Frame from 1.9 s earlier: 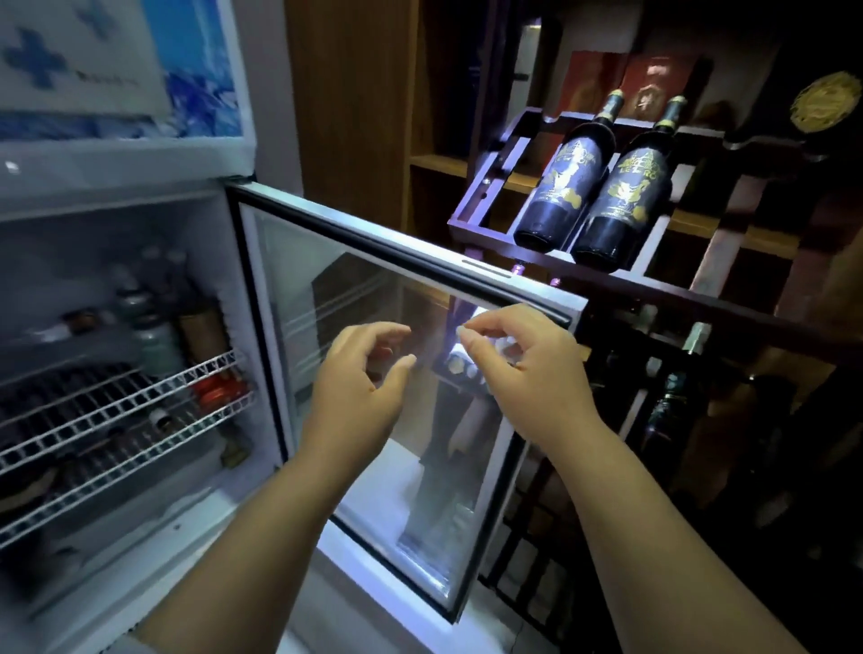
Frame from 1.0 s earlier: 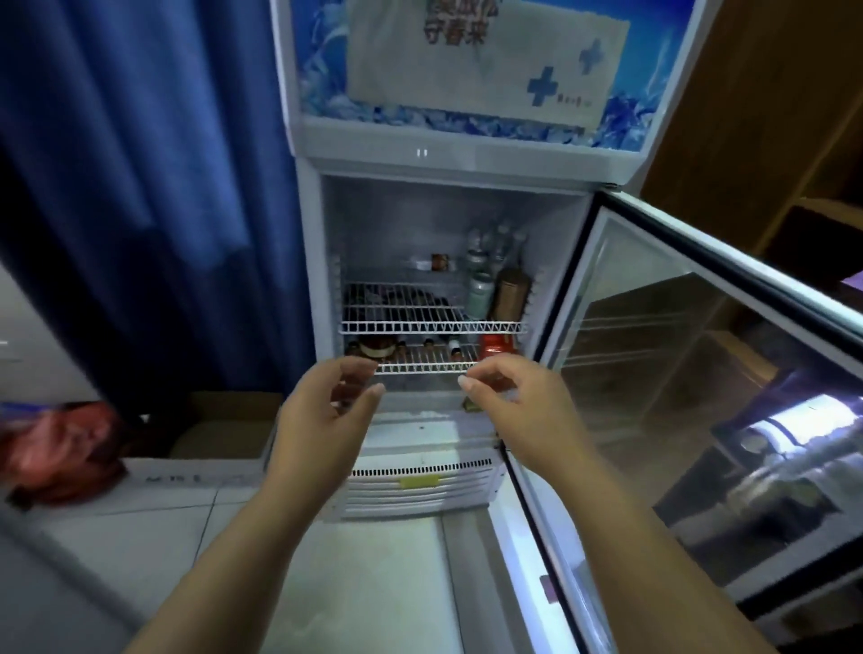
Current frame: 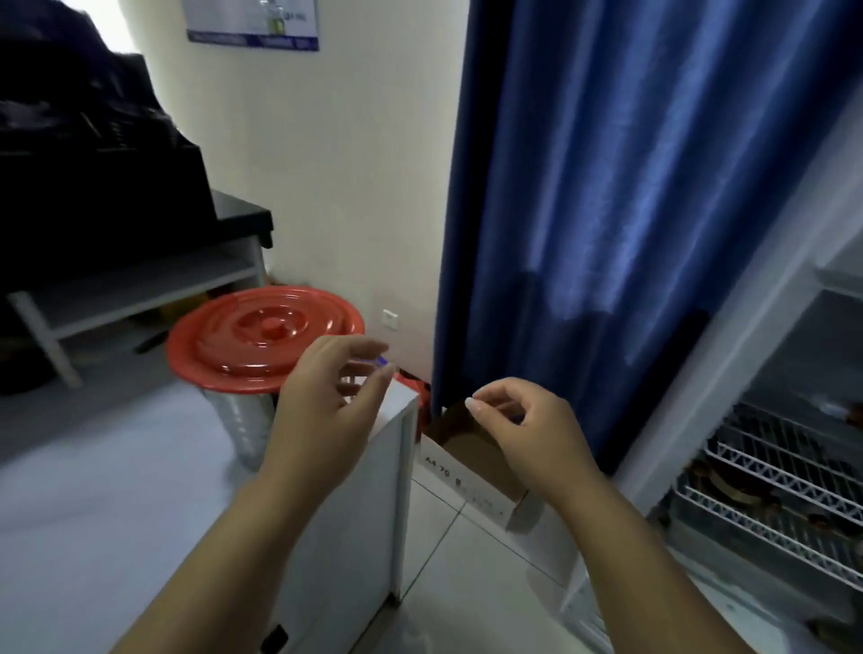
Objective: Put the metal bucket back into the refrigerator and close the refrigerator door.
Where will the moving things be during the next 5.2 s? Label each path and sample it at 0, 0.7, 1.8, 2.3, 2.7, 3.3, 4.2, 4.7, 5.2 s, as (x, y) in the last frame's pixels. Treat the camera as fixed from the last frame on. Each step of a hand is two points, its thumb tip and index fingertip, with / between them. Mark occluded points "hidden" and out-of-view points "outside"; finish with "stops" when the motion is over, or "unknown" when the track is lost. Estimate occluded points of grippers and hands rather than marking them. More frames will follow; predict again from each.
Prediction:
metal bucket with red lid: (263, 373) (263, 373) (308, 384) (415, 385) (541, 414) (791, 485) outside outside outside
left hand: (389, 366)/(393, 348) (190, 325)/(184, 313) (228, 338)/(209, 317) (355, 338)/(343, 311) (505, 354)/(493, 327) (775, 417)/(745, 386) outside/(856, 395) outside/(842, 358) (860, 376)/(834, 346)
right hand: (473, 400)/(471, 403) (323, 327)/(343, 311) (346, 348)/(364, 318) (467, 356)/(484, 327) (612, 393)/(632, 370) outside outside outside outside

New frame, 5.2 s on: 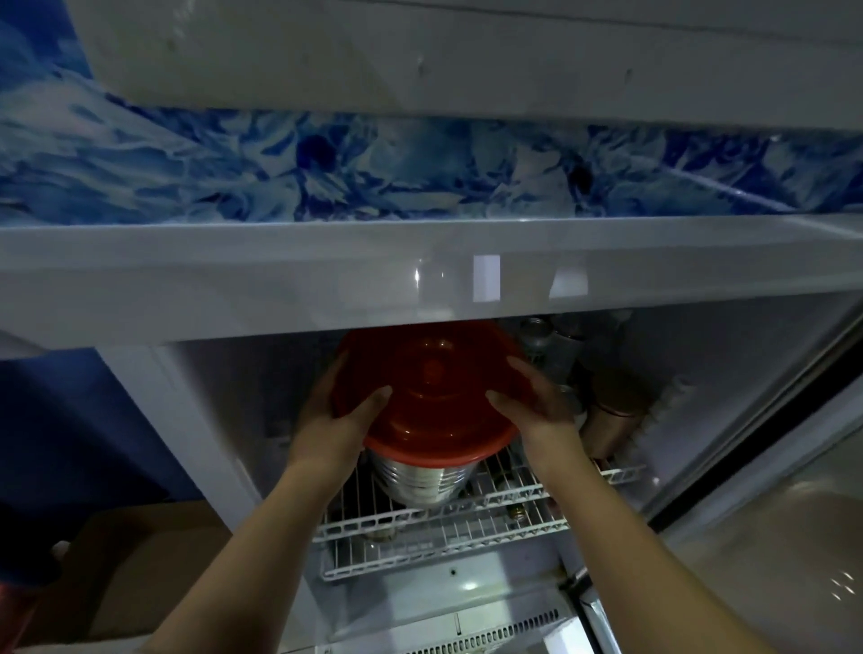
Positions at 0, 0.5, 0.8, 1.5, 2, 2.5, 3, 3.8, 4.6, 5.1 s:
metal bucket with red lid: (429, 413) (430, 412) (434, 411) (442, 425) stops
left hand: (388, 384)/(352, 340) (390, 383)/(362, 347) (393, 385)/(370, 352) (376, 422)/(364, 404) (435, 648)/(414, 604) outside unknown
right hand: (484, 394)/(501, 355) (479, 390)/(495, 353) (483, 391)/(497, 356) (541, 410)/(538, 398) (629, 597)/(629, 601) outside outside unknown

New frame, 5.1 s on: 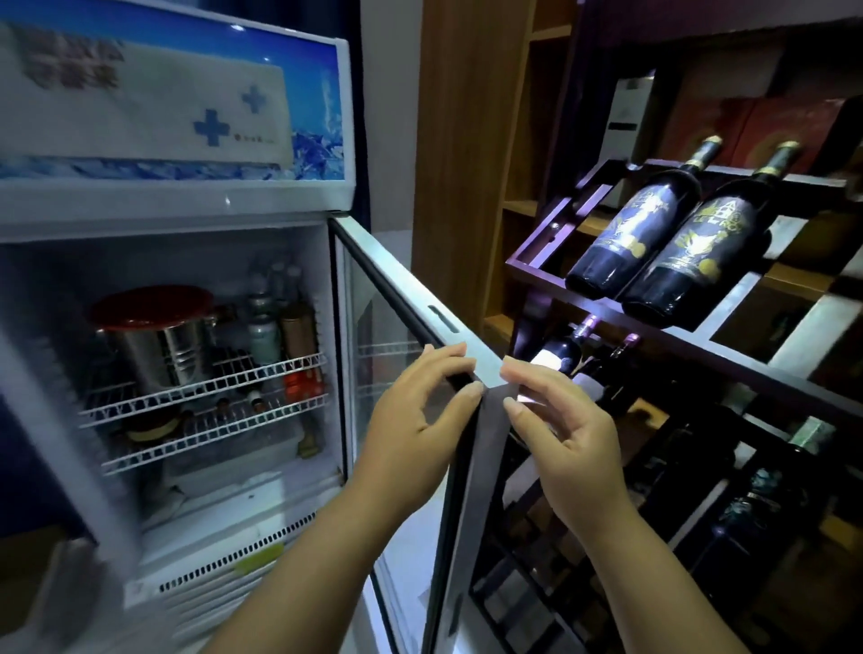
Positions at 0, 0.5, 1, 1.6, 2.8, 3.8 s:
glass refrigerator door: (411, 452) (284, 480) (184, 449) (104, 393) (131, 316) (158, 305)
left hand: (478, 385)/(489, 361) (277, 402)/(284, 377) (63, 401)/(59, 368) outside outside outside
right hand: (513, 400)/(501, 366) (307, 412)/(286, 383) (116, 394)/(100, 355) outside outside outside

